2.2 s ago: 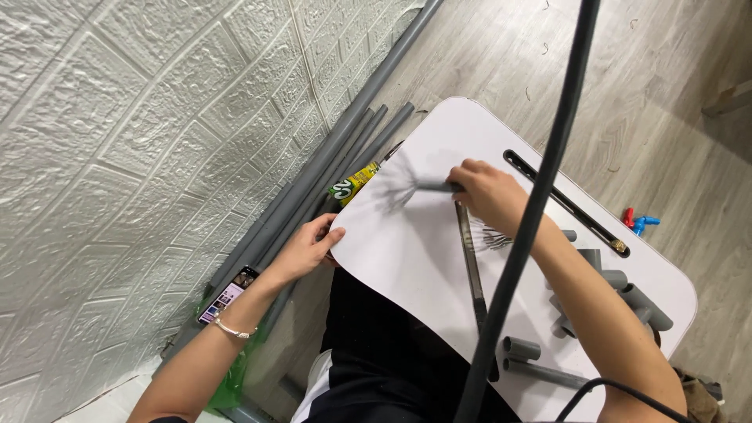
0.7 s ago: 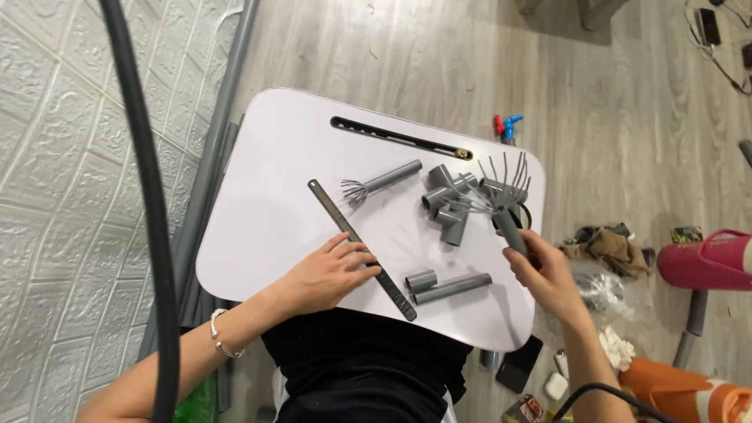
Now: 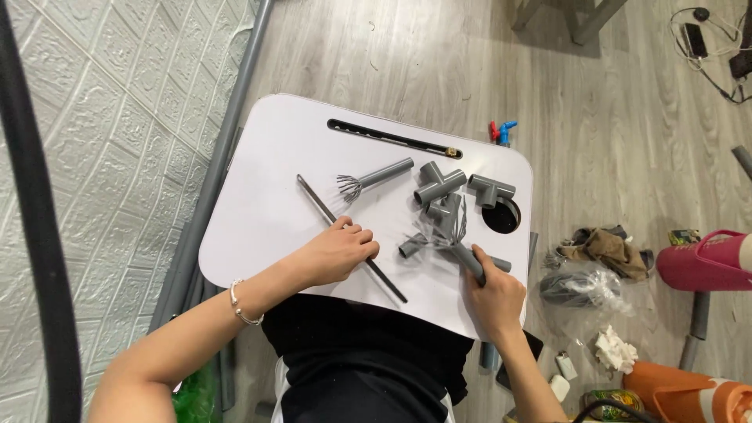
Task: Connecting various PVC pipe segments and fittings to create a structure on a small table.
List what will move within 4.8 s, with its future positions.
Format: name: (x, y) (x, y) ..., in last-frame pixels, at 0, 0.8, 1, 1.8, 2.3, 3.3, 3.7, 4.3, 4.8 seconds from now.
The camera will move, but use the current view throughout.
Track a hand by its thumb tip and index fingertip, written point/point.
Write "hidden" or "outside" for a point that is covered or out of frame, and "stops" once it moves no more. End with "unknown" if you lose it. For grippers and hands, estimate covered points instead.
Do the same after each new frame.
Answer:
gray pipe with wide splayed prongs: (461, 251) (495, 233) (507, 234) (499, 267) (479, 216) (478, 214) (489, 218) (532, 273) (555, 258)
gray pipe with small curled prongs: (376, 176) (376, 176) (376, 176) (392, 143) (416, 179) (420, 176) (418, 173) (437, 185) (482, 216)
dark hacksaw blade: (351, 239) (374, 228) (376, 217) (370, 155) (418, 167) (408, 170) (402, 168) (422, 179) (477, 206)
gray PVC tee fitting: (438, 183) (438, 183) (438, 183) (438, 183) (455, 164) (449, 172) (447, 171) (466, 183) (511, 216)
gray PVC tee fitting: (447, 214) (447, 214) (447, 214) (447, 214) (449, 196) (446, 205) (445, 205) (463, 213) (506, 244)
gray PVC tee fitting: (490, 190) (490, 190) (490, 190) (490, 190) (484, 180) (485, 188) (502, 189) (515, 298) hidden
short gray pipe segment: (484, 260) (484, 260) (484, 260) (484, 260) (470, 220) (462, 213) (470, 213) hidden hidden
left hand: (359, 258)/(365, 255) (401, 231)/(391, 215) (393, 215)/(384, 200) (389, 159)/(384, 140) (434, 179)/(439, 157) (439, 196)/(425, 173) (432, 192)/(424, 174) (451, 202)/(440, 185) (493, 229)/(482, 211)
right hand: (471, 268)/(472, 246) (487, 248)/(497, 238) (495, 256)/(508, 246) (499, 267)/(499, 227) (484, 239)/(482, 186) (484, 223)/(478, 207) (495, 224)/(493, 211) (517, 283)/(520, 291) (515, 259)/(530, 266)

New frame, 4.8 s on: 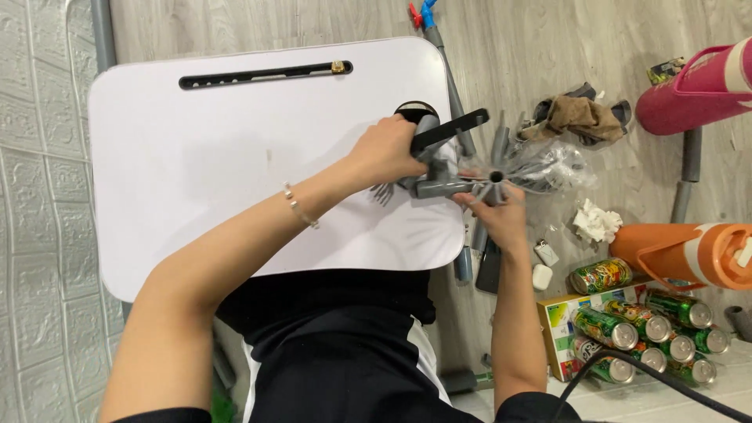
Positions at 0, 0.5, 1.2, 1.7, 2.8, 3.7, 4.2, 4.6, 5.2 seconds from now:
gray pipe with wide splayed prongs: (497, 182) (562, 200) (447, 237) (459, 217) (338, 219) (287, 248) (276, 230) (303, 235) (309, 96)
gray pipe with small curled prongs: (404, 162) (516, 209) hidden hidden hidden hidden hidden hidden hidden
left hand: (422, 171)/(407, 154) (525, 182)/(510, 169) (341, 291)/(355, 288) (329, 279)/(351, 285) (293, 296)/(302, 283) (291, 299)/(301, 285) (287, 298)/(300, 288) (284, 297)/(296, 285) (294, 297)/(304, 285)
right hand: (454, 198)/(473, 199) (527, 209)/(538, 198) (475, 243)/(452, 226) (488, 217)/(462, 205) (371, 200)/(352, 194) (310, 227)/(301, 224) (301, 213)/(292, 211) (325, 225)/(306, 214) (336, 127)/(320, 102)

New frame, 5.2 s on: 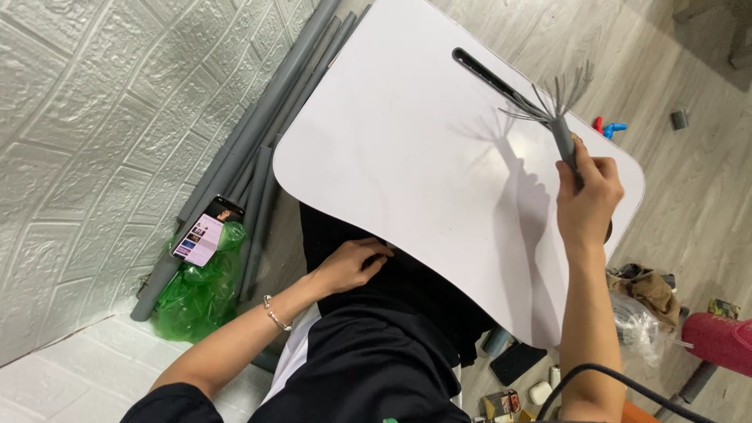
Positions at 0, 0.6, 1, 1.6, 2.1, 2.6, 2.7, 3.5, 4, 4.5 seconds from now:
gray pipe with wide splayed prongs: (560, 132) (552, 180) (624, 194) (652, 193) (531, 264) (535, 259) (536, 256) (719, 204) (605, 203) (526, 177)
gold ring: (571, 140) (571, 140) (571, 140) (571, 140) (571, 140) (554, 139) (553, 141) hidden hidden (375, 303)
left hand: (383, 260)/(390, 255) (379, 258)/(387, 254) (378, 260)/(386, 256) (377, 262)/(384, 258) (510, 207)/(506, 203) (547, 135)/(551, 131) (546, 138)/(554, 131) (385, 321)/(392, 324) (368, 296)/(376, 298) (370, 297)/(379, 299)
right hand: (554, 169)/(567, 144) (565, 213)/(570, 191) (611, 216)/(638, 223) (631, 224)/(651, 226) (560, 285)/(554, 271) (562, 282)/(547, 264) (562, 279)/(547, 261) (696, 244)/(712, 228) (624, 226)/(635, 214) (573, 199)/(572, 179)

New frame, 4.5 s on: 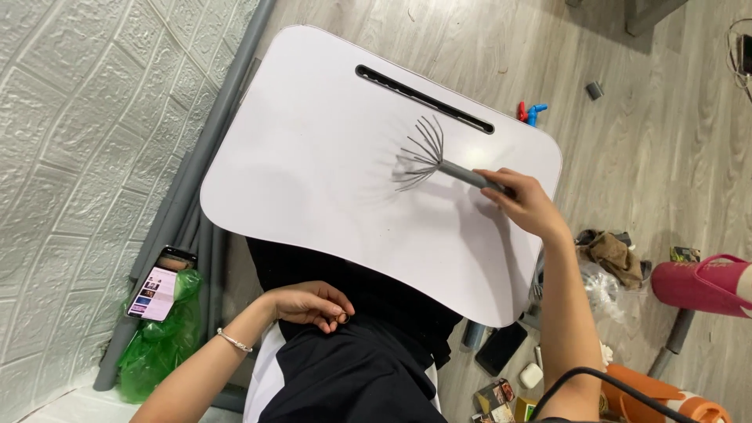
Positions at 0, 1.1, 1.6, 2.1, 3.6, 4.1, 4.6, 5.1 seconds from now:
gray pipe with wide splayed prongs: (451, 169) (502, 112) (408, 103) (363, 163) (375, 106) (478, 32) (457, 117) (543, 184)
left hand: (339, 312)/(349, 313) (342, 315)/(354, 315) (343, 314)/(356, 314) (343, 315)/(356, 313) (356, 227)/(367, 226) (354, 228)/(367, 227) (342, 215)/(352, 210) (237, 140)/(239, 131)
right hand: (495, 180)/(490, 163) (517, 141)/(520, 129) (436, 128)/(435, 111) (402, 162)/(398, 154) (417, 130)/(414, 127) (485, 80)/(486, 73) (509, 135)/(501, 141) (549, 211)/(551, 200)

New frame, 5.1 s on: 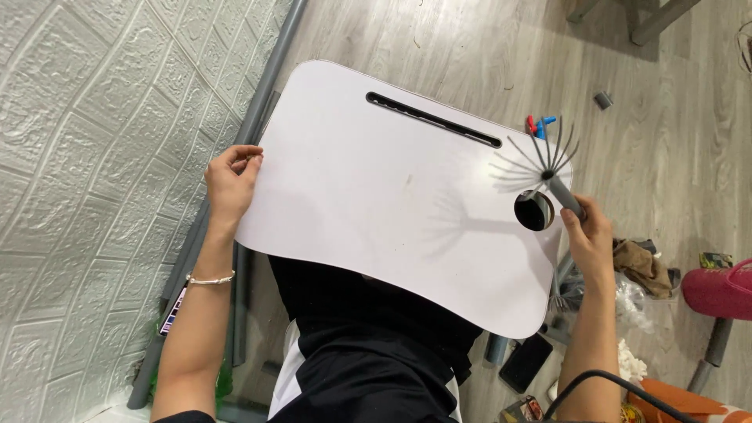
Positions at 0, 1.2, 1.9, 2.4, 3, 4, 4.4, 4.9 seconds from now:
gray pipe with wide splayed prongs: (556, 186) (451, 165) (448, 179) stops
gold ring: hidden (418, 194) (452, 259) hidden hidden hidden hidden hidden
left hand: (260, 164)/(261, 156) (423, 201)/(429, 183) (453, 308)/(459, 304) (457, 336)/(461, 326) (413, 252)/(423, 236) (395, 357)/(402, 345) (358, 316)/(365, 308) (402, 344)/(413, 341)
right hand: (563, 212)/(565, 201) (448, 203)/(458, 166) (453, 266)/(449, 249) (486, 308)/(478, 290) (529, 403)/(503, 398) (558, 261)/(573, 243) (540, 258)/(547, 256) (610, 252)/(602, 251)

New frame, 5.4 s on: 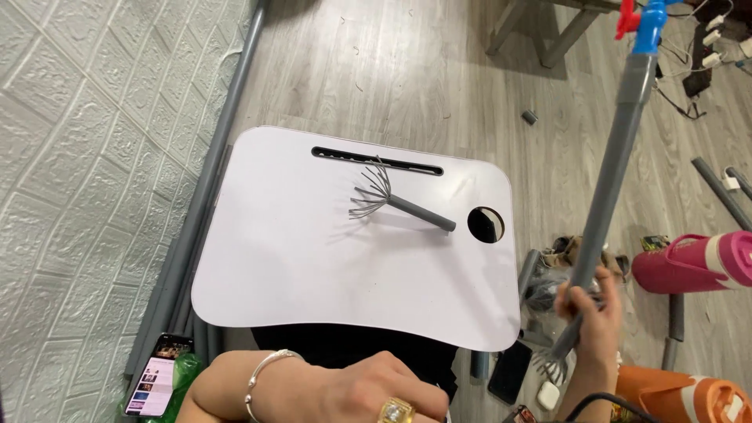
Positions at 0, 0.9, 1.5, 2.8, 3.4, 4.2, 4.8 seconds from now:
gray pipe with small curled prongs: (565, 341) (404, 350) (441, 254) (429, 229) stops
gray pipe with blue and red valve: (617, 159) (424, 172) (295, 186) (322, 194) (341, 181) (340, 182) (389, 198)
plain gray PVC pipe: (528, 273) (528, 273) (528, 273) (528, 273) (529, 286) (603, 281) (496, 246)
left hand: outside (398, 260)/(346, 169) (303, 195)/(305, 167) (349, 195)/(328, 184) (357, 205)/(338, 193) (356, 209)/(344, 205) (338, 239)/(333, 229)
right hand: (573, 295)/(583, 268) (398, 336)/(382, 306) (454, 225)/(458, 212) (526, 317)/(533, 313) (517, 310)/(528, 312) (559, 315)/(573, 313) (477, 279)/(481, 279)

